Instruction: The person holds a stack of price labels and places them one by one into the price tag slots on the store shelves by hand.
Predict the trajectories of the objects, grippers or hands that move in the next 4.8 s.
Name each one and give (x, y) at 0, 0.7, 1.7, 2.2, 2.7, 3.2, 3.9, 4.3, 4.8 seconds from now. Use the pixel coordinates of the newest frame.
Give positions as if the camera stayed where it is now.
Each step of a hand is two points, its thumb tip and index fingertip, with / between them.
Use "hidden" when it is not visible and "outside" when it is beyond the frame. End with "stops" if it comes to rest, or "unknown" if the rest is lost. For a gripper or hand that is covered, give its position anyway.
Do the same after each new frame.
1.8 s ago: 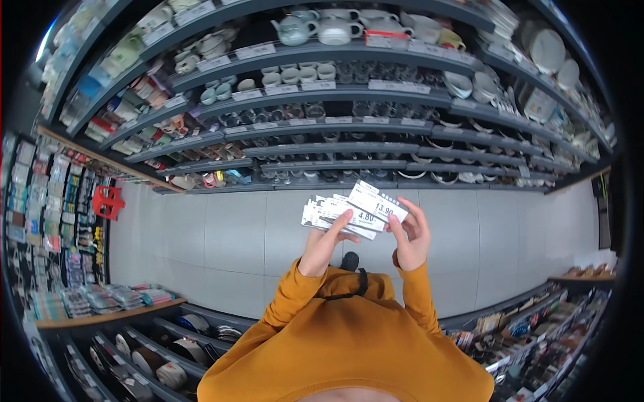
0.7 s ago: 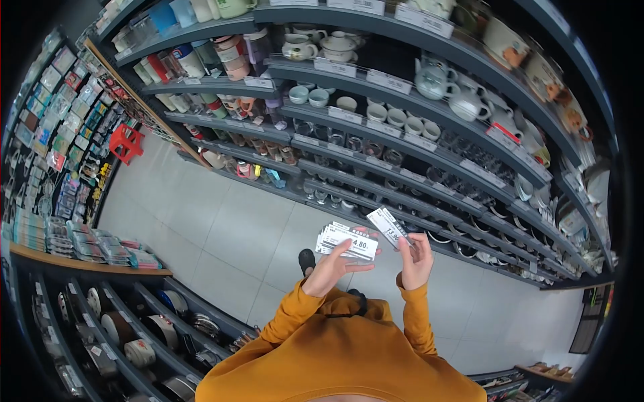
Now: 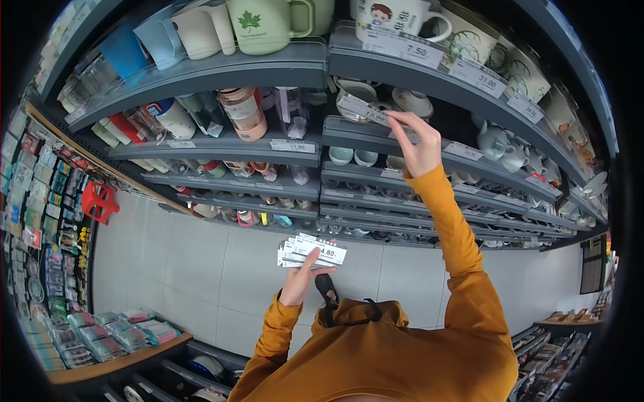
stack of price labels: (309, 253) (294, 226) (334, 253) (409, 315) (411, 338) (277, 356) (214, 313) (215, 240) (189, 226)
13.90 price label: (364, 110) (349, 121) (363, 131) stops
4.80 price label: (322, 250) (316, 221) (359, 237) (432, 297) (432, 319) (300, 299) (176, 46) (184, 47) (189, 46)
14.50 price label: hidden (296, 226) hidden hidden hidden (284, 356) (222, 313) (223, 240) (197, 225)
left hand: (315, 250)/(325, 242) (311, 220)/(314, 222) (357, 241)/(358, 239) (429, 309)/(423, 308) (432, 333)/(425, 332) (291, 362)/(289, 340) (220, 318)/(232, 300) (220, 244)/(235, 230) (193, 226)/(210, 214)
right hand: (393, 124)/(390, 114) (376, 121)/(373, 112) (384, 251)/(388, 232) (451, 304)/(454, 290) (445, 327)/(447, 314) (315, 313)/(311, 302) (184, 48)/(186, 38) (187, 41)/(186, 36) (187, 42)/(189, 35)

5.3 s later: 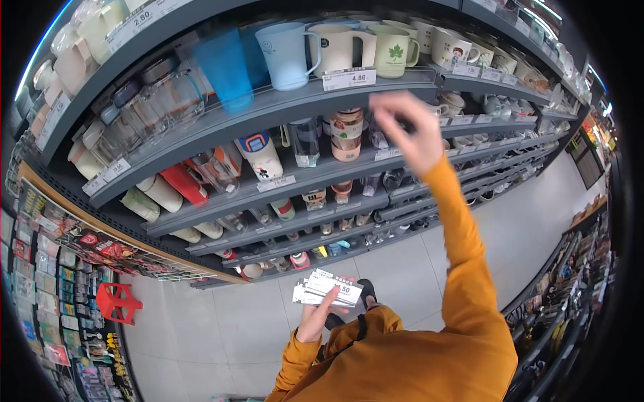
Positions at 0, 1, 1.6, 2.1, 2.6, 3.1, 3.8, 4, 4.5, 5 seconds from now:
stack of price labels: (327, 290) (459, 324) (485, 321) (486, 310) (520, 252) (553, 238) (575, 220) (570, 203) (565, 165) (564, 155)
14.50 price label: (335, 287) (459, 303) (481, 303) (482, 299) (519, 252) (551, 245) (578, 217) (572, 203) (565, 154) (560, 107)
33.50 price label: hidden hidden hidden hidden hidden hidden (576, 222) (572, 205) (566, 166) (565, 154)
left hand: (336, 290)/(341, 279) (473, 315)/(470, 306) (495, 315)/(493, 308) (493, 305)/(490, 299) (527, 254)/(524, 250) (557, 241)/(555, 243) (578, 222)/(577, 224) (573, 205)/(572, 205) (567, 165)/(565, 165) (566, 153)/(563, 153)
right hand: (382, 118)/(378, 104) (487, 306)/(486, 301) (503, 308)/(502, 304) (505, 299)/(502, 294) (534, 254)/(533, 251) (557, 250)/(558, 248) (582, 220)/(583, 218) (577, 205)/(577, 204) (571, 156)/(570, 155) (566, 110)/(565, 108)

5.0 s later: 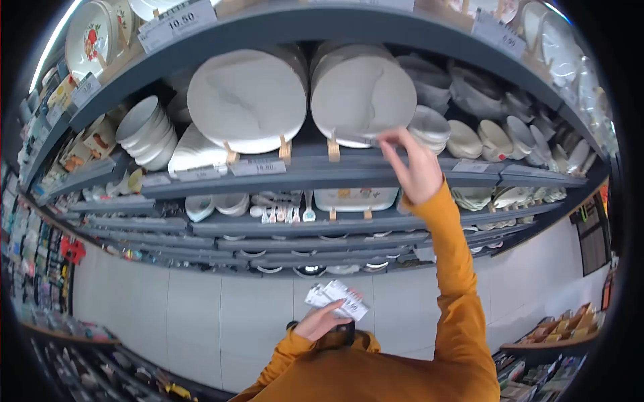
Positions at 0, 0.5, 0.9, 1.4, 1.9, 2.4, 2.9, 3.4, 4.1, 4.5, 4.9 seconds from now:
stack of price labels: (337, 300) (365, 301) (374, 302) (376, 304) (367, 299) (380, 306) (329, 331) (229, 387) (214, 401) (210, 397) (207, 398)
14.50 price label: (358, 138) (364, 150) (360, 147) (363, 161) stops
33.50 price label: (347, 299) (373, 298) (383, 299) (384, 301) (377, 294) (397, 298) (348, 322) (235, 366) (199, 388) (200, 391) (190, 388)
21.50 price label: hidden hidden hidden hidden hidden hidden hidden (234, 387) (217, 401) (213, 398) (210, 400)
left hand: (341, 302)/(351, 291) (373, 302)/(378, 288) (383, 303)/(387, 288) (384, 304)/(387, 289) (377, 298)/(377, 285) (395, 304)/(397, 300) (347, 326)/(349, 323) (235, 392)/(239, 374) outside/(223, 391) outside/(220, 389) outside/(217, 391)
right hand: (387, 147)/(388, 141) (389, 150)/(382, 140) (386, 148)/(376, 138) (387, 156)/(379, 149) (431, 213)/(427, 201) (409, 308)/(411, 308) (364, 330)/(367, 330) (252, 380)/(251, 376) (212, 399)/(214, 397) outside/(216, 401) (204, 401)/(206, 398)

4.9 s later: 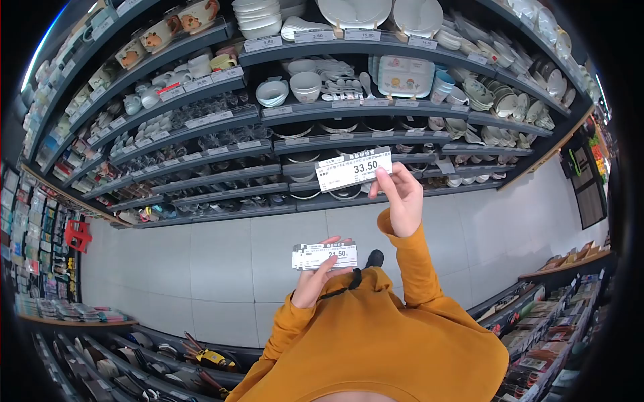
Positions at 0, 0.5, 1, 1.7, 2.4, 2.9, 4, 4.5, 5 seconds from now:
stack of price labels: (325, 255) (323, 258) (325, 265) (340, 265) (495, 239) (504, 205) (498, 134) (507, 140) (515, 125)
33.50 price label: (354, 169) (353, 172) (351, 185) (395, 188) (538, 199) (544, 191) (497, 101) (493, 105) (497, 106)
21.50 price label: (330, 255) (329, 258) (330, 266) (344, 264) (497, 240) (505, 206) (499, 135) (508, 139) (514, 124)
left hand: (335, 257)/(338, 238) (333, 259)/(336, 239) (334, 265)/(339, 249) (349, 265)/(352, 253) (503, 242)/(501, 237) (510, 206)/(507, 206) (502, 133)/(497, 134) (510, 137)/(505, 137) (517, 123)/(511, 122)
right hand: (379, 173)/(374, 177) (379, 176)/(374, 180) (372, 189)/(369, 192) (406, 197)/(402, 201) (529, 211)/(528, 207) (534, 203)/(534, 202) (497, 108)/(496, 106) stops

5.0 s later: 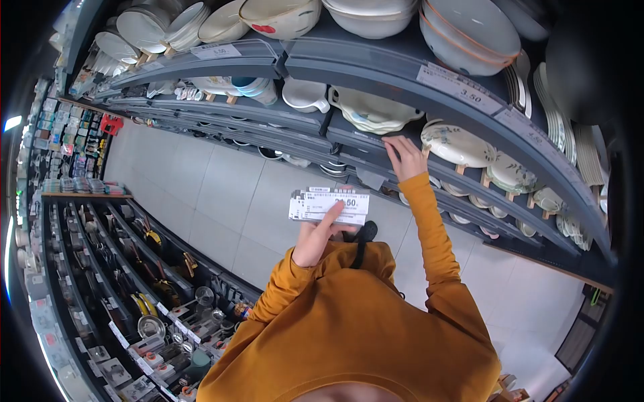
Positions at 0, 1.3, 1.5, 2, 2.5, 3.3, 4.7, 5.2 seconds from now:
stack of price labels: (329, 206) (181, 283) (173, 287) (170, 288) (173, 289) (175, 289) (164, 274) (167, 276)
21.50 price label: (337, 202) (173, 288) (165, 293) (160, 295) (165, 297) (166, 296) (151, 279) (153, 280)
left hand: (340, 206)/(344, 192) (183, 289)/(191, 281) (175, 291)/(182, 283) (170, 291)/(178, 283) (174, 292)/(182, 285) (176, 291)/(185, 285) (164, 275)/(171, 269) (167, 277)/(173, 270)
right hand: (390, 146)/(389, 141) (200, 292)/(206, 292) (191, 295)/(195, 294) (185, 301)/(185, 291) (190, 302)/(191, 292) (192, 301)/(193, 292) (172, 285)/(170, 273) (174, 286)/(174, 275)

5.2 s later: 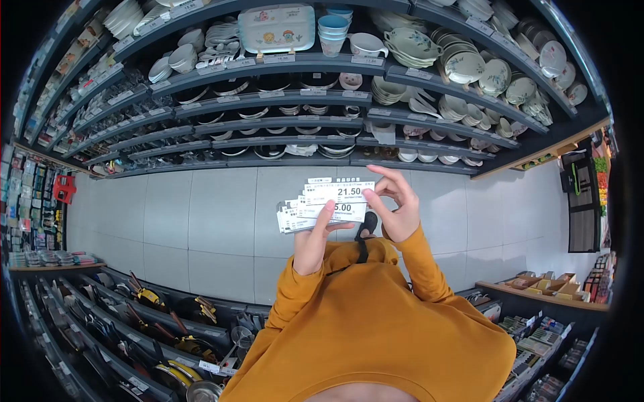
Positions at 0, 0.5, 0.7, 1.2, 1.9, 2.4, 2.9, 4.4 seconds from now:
stack of price labels: (320, 212) (332, 207) (346, 196) (407, 158) (482, 133) (485, 129) (489, 126) (400, 189)
21.50 price label: (339, 191) (349, 191) (362, 182) (441, 129) (461, 80) (458, 85) stops
left hand: (329, 205)/(334, 193) (339, 201)/(344, 192) (354, 191)/(358, 182) (418, 156)/(413, 142) (489, 133)/(478, 123) (492, 127)/(479, 118) (494, 125)/(489, 122) (408, 187)/(401, 176)
right hand: (366, 195)/(369, 168) (369, 195)/(368, 175) (384, 187)/(382, 169) (462, 138)/(460, 127) (472, 84)/(471, 82) (472, 86)/(470, 85) (506, 106)/(497, 104) (419, 173)/(411, 162)

